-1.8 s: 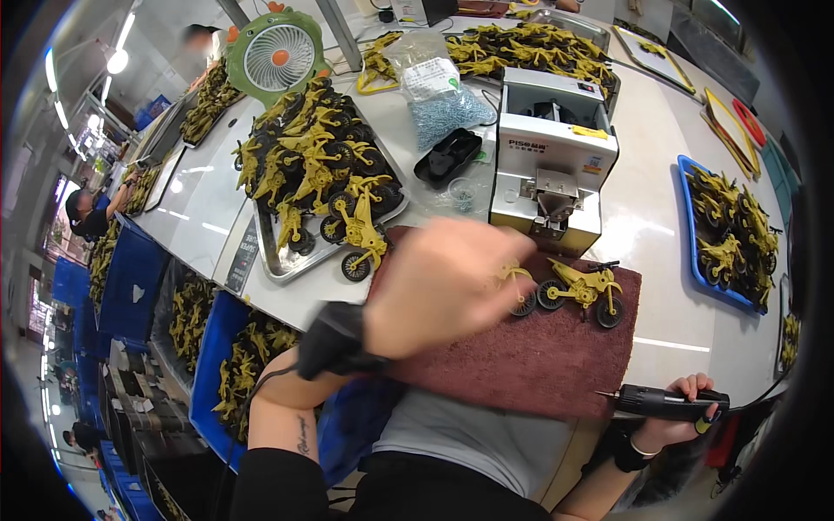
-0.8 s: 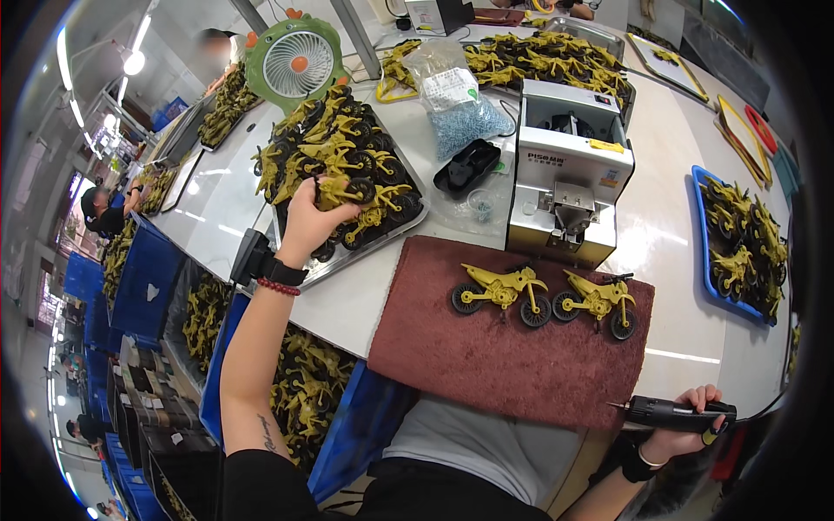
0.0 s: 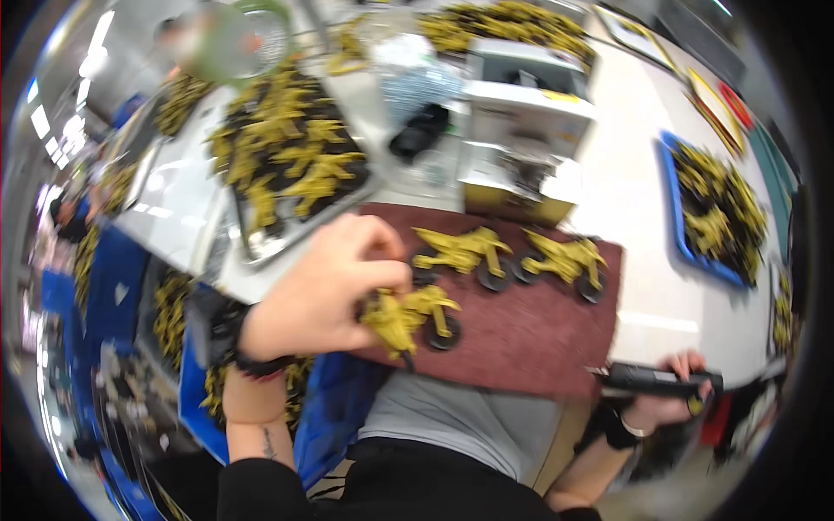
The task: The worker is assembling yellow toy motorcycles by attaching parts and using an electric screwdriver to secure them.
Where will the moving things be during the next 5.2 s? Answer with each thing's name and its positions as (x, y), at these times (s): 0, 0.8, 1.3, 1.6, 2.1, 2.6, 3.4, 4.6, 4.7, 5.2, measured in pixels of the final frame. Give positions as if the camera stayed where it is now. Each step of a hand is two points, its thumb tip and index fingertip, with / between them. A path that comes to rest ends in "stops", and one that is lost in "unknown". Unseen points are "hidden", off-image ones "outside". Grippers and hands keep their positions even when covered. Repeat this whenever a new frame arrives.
black electric screwdriver: (655, 382) (721, 366) (599, 109) (573, 128) (484, 345) (452, 336) (625, 132) (474, 301) (488, 311) (605, 142)
yellow toy motorcycle: (388, 320) (420, 313) (444, 319) stops
yellow toy motorcycle: (425, 310) (546, 341) stops
left hand: (389, 338)/(384, 298) (399, 343)/(407, 292) (440, 354)/(453, 304) (442, 354)/(449, 305) (449, 355)/(456, 308) (440, 352)/(459, 308) (451, 356)/(459, 307) stops

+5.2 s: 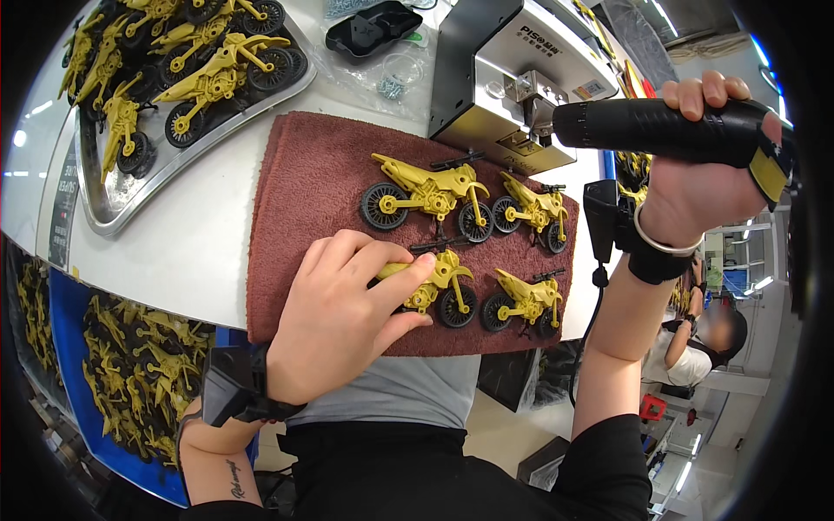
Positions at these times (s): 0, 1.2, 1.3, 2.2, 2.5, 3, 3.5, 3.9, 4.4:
black electric screwdriver: (665, 132) (601, 368) (603, 378) (654, 207) (565, 359) (557, 354) (530, 367) (521, 394) (496, 426)
left hand: (413, 321)/(432, 264) (410, 318)/(430, 264) (411, 321)/(427, 267) (441, 313)/(456, 266) (455, 309)/(466, 266) (458, 311)/(465, 264) (465, 312)/(467, 267) (462, 313)/(470, 269) (459, 321)/(465, 268)
right hand: (775, 152)/(734, 91) (648, 468)/(666, 400) (631, 488)/(652, 446) (792, 262)/(769, 200) (673, 481)/(709, 366) (654, 500)/(685, 385) (606, 519)/(627, 425) outside/(575, 489) outside

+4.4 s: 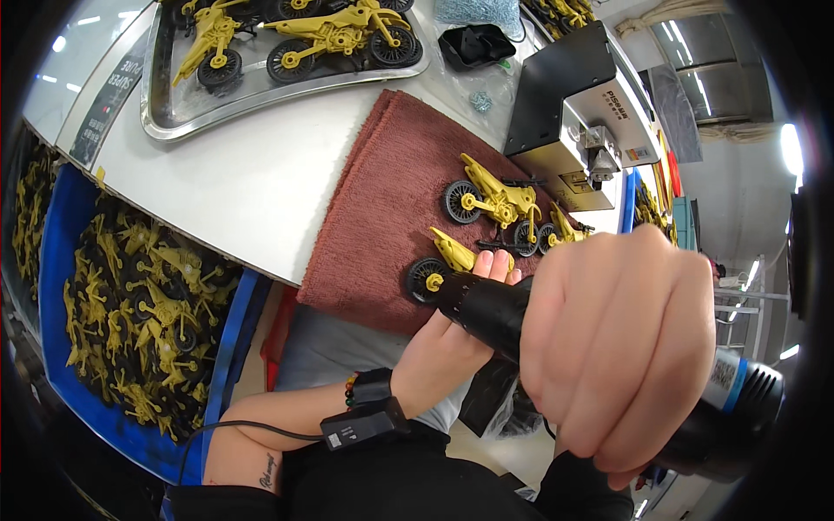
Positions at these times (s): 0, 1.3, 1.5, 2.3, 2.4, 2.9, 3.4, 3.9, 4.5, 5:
black electric screwdriver: (606, 365) (668, 339) (684, 329) (702, 214) (694, 246) (664, 248) (681, 267) (707, 185) (668, 371) (658, 368)
left hand: (489, 325)/(509, 276) outside outside (484, 354)/(507, 284) (483, 336)/(508, 283) (479, 321)/(501, 282) (470, 330)/(496, 285) (491, 373)/(511, 290) (528, 329)/(550, 299) (529, 329)/(549, 305)
right hand: (593, 486)/(602, 456) (714, 389)/(720, 343) (726, 370)/(734, 330) (772, 231)/(757, 208) (779, 268)/(765, 233) (730, 276)/(706, 194) (745, 321)/(741, 243) (762, 188)/(744, 165) (701, 408)/(709, 378) (667, 410)/(683, 375)

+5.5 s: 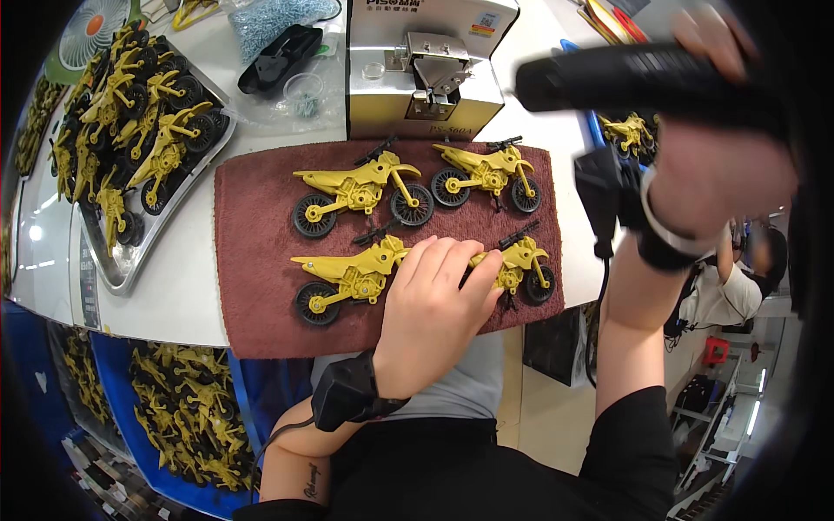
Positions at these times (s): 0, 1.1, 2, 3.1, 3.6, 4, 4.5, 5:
black electric screwdriver: hidden (656, 263) (576, 25) (672, 299) (670, 307) (669, 325) (669, 328) (667, 307)
left hand: (490, 293)/(496, 258) (486, 293)/(492, 258) (486, 289)/(495, 255) (481, 293)/(490, 258) (490, 301)/(492, 260) (525, 322)/(525, 302) (532, 319)/(532, 306) (516, 303)/(513, 263)

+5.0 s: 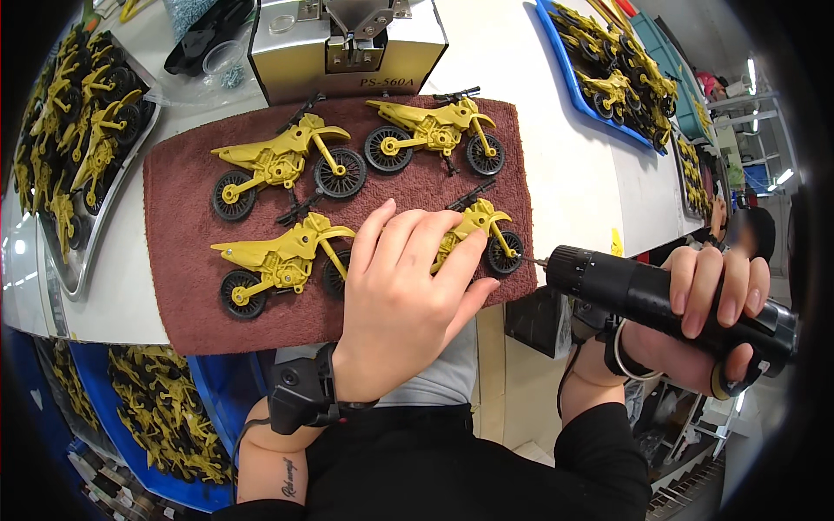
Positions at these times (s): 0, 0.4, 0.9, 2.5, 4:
black electric screwdriver: (667, 300) (665, 276) (662, 272) outside (601, 274)
left hand: (481, 283)/(475, 237) (476, 283)/(476, 239) (476, 284)/(477, 240) (491, 271)/(508, 225) (494, 276)/(497, 221)
right hand: (732, 374)/(752, 305) (734, 354)/(755, 266) (743, 337)/(753, 256) unknown

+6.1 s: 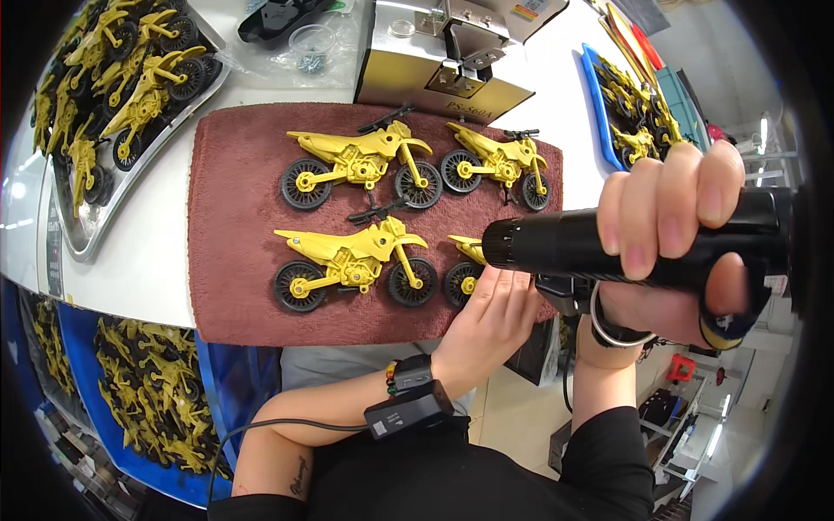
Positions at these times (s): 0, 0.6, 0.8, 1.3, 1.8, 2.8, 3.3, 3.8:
black electric screwdriver: (639, 241) (666, 60) (633, 17) (673, 143) (682, 159) (632, 1) (698, 79) (698, 160)
left hand: (517, 304)/(523, 284) (520, 298)/(544, 254) (520, 297)/(543, 255) (520, 327)/(546, 279) (480, 174)/(493, 141) (482, 175)/(487, 156) stops

